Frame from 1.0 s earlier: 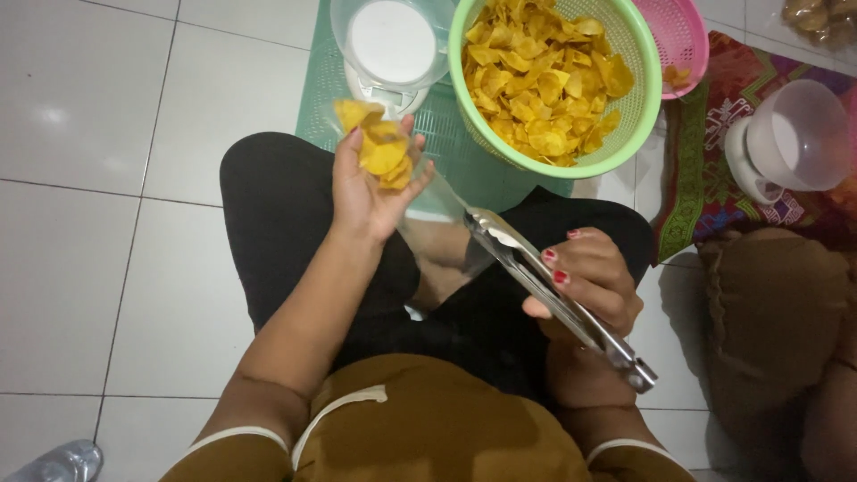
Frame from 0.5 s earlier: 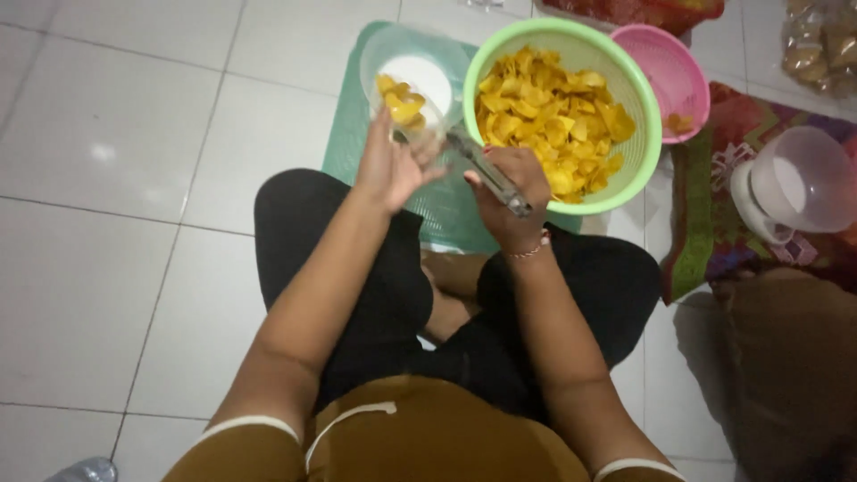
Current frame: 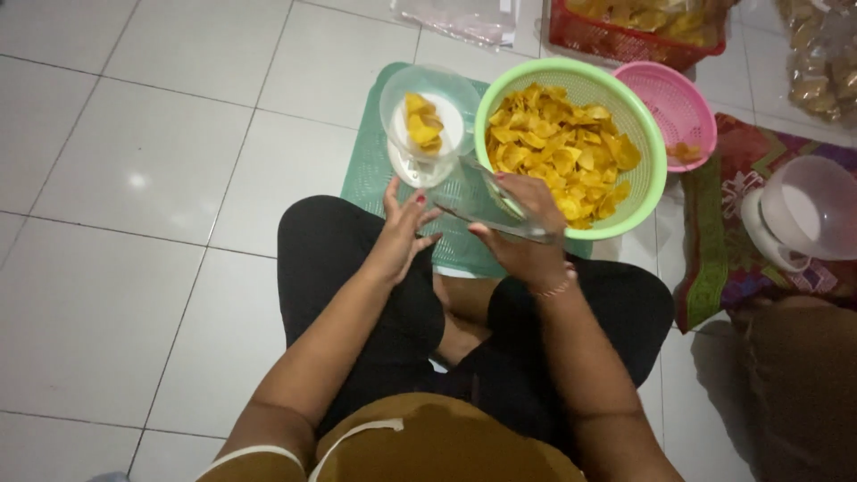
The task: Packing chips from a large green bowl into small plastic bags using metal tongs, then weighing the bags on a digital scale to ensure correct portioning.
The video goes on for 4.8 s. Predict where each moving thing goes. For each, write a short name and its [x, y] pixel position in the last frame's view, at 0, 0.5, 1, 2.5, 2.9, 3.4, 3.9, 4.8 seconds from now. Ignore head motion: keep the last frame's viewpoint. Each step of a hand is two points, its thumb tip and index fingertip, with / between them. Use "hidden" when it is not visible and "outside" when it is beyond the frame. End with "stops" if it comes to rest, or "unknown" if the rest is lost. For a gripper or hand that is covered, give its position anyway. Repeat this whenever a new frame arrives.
metal tongs: [498, 214] [583, 173] [564, 184] [585, 172] [590, 171] [587, 171] [588, 172] [620, 162]
left hand: [422, 199]/[394, 177] [427, 222]/[403, 180] [442, 233]/[413, 187] [438, 239]/[413, 194] [433, 240]/[412, 194] [433, 238]/[412, 191] [435, 239]/[425, 196] [430, 239]/[415, 194]
right hand: [462, 217]/[495, 183] [564, 178]/[600, 157] [544, 190]/[583, 153] [561, 173]/[573, 163] [569, 165]/[593, 152] [561, 171]/[578, 164] [556, 175]/[578, 166] [600, 158]/[622, 146]

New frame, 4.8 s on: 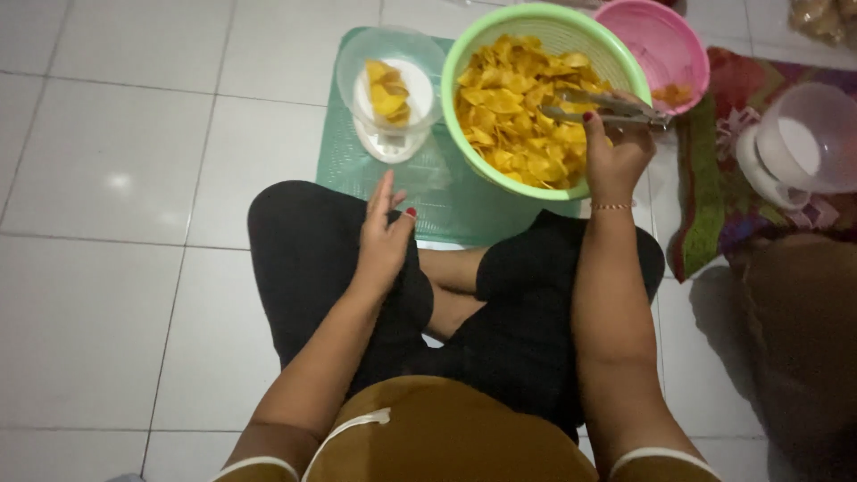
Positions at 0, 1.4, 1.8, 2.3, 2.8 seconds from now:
metal tongs: [609, 112] [580, 96] [586, 96] [566, 123] [492, 176]
right hand: [587, 110]/[611, 95] [562, 96]/[578, 84] [567, 97]/[577, 89] [545, 128]/[562, 110] [469, 188]/[483, 166]

